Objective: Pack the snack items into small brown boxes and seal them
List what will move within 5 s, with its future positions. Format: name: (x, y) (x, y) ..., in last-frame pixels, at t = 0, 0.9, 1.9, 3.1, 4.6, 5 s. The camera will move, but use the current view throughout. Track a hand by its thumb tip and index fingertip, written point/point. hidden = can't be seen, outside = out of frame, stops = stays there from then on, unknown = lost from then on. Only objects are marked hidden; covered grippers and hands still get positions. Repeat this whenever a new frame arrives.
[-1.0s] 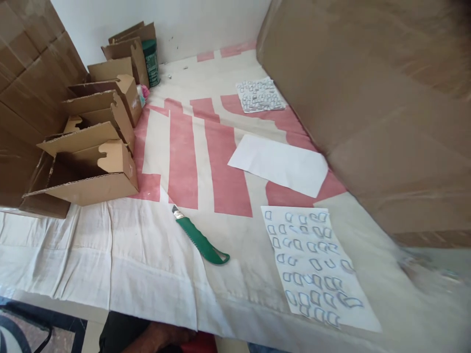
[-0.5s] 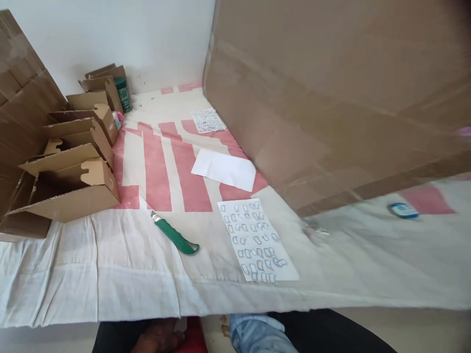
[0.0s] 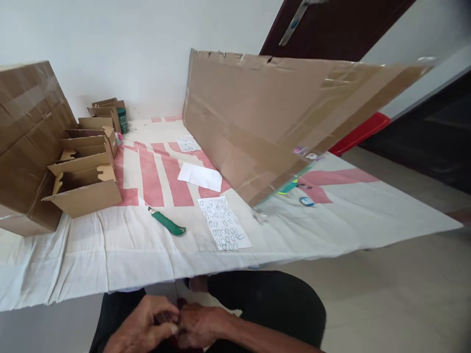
left hand: (169, 327)/(176, 316) (138, 284)/(138, 269) (147, 275)/(143, 264) (229, 240)/(235, 234) (240, 241)/(242, 233) (238, 241)/(242, 235)

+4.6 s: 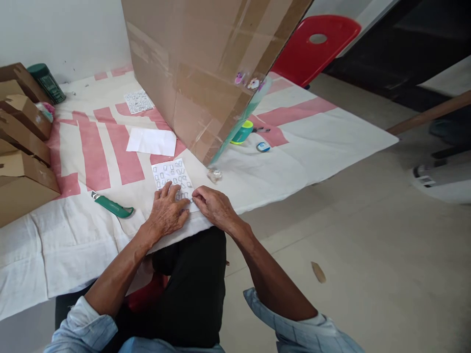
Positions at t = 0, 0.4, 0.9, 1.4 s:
right hand: (194, 198)/(192, 200) (197, 194)/(195, 197) (190, 187)/(190, 192) (191, 190)/(187, 191)

